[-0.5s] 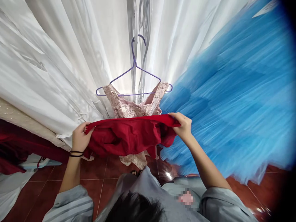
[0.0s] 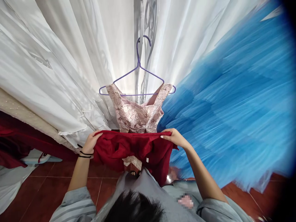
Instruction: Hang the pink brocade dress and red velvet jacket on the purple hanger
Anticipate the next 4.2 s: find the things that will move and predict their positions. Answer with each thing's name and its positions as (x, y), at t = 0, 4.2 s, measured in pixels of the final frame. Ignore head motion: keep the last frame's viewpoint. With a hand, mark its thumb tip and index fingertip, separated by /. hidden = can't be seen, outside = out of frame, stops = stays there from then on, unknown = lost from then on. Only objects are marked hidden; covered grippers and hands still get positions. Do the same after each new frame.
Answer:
red velvet jacket: (134, 148) (138, 85)
left hand: (106, 132)/(104, 133) (96, 66)/(96, 71)
right hand: (160, 137)/(160, 137) (182, 75)/(179, 74)

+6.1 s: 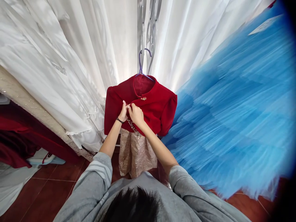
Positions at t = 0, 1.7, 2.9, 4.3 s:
left hand: (127, 100)/(137, 108) (129, 107)/(129, 107) (129, 107)/(126, 109) unknown
right hand: (129, 108)/(130, 109) (160, 125)/(157, 127) (142, 134)/(145, 134) (141, 88)/(141, 90)

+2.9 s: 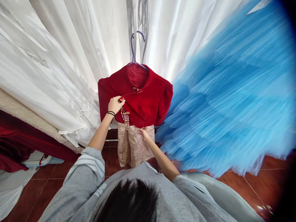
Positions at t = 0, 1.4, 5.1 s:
right hand: (140, 127)/(143, 127) (136, 79)/(135, 82) unknown

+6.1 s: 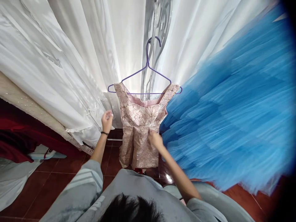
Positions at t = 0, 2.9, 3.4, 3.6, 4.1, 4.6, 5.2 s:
pink brocade dress: (141, 128) (139, 157) (142, 154) (141, 154) (142, 142) (142, 138) (135, 128)
left hand: (113, 114)/(111, 112) (125, 164)/(125, 164) (125, 146)/(125, 146) (130, 160)/(133, 161) (119, 135)/(121, 131) (108, 121)/(107, 118) (108, 89)/(106, 89)

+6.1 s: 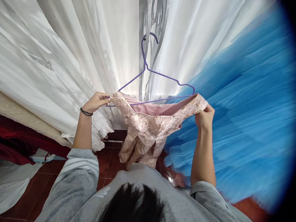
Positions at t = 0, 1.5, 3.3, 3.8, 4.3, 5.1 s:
red velvet jacket: hidden hidden hidden (137, 172) (140, 160) (145, 156)
pink brocade dress: (147, 131) (142, 138) (139, 131) stops
left hand: (113, 101)/(111, 101) (109, 90)/(108, 90) unknown
right hand: (192, 105)/(195, 102) (173, 86)/(175, 89) unknown

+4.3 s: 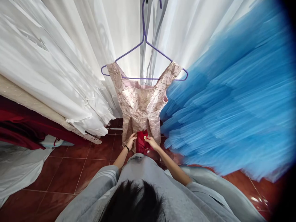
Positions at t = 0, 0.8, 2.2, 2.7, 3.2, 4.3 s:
red velvet jacket: (142, 142) (147, 137) (149, 158) (150, 151) (149, 138) (139, 152)
left hand: (138, 137)/(138, 135) (138, 135)/(134, 125) (123, 162)/(131, 158) (127, 154)/(124, 155) (121, 141)/(117, 138) (149, 146)/(149, 147)

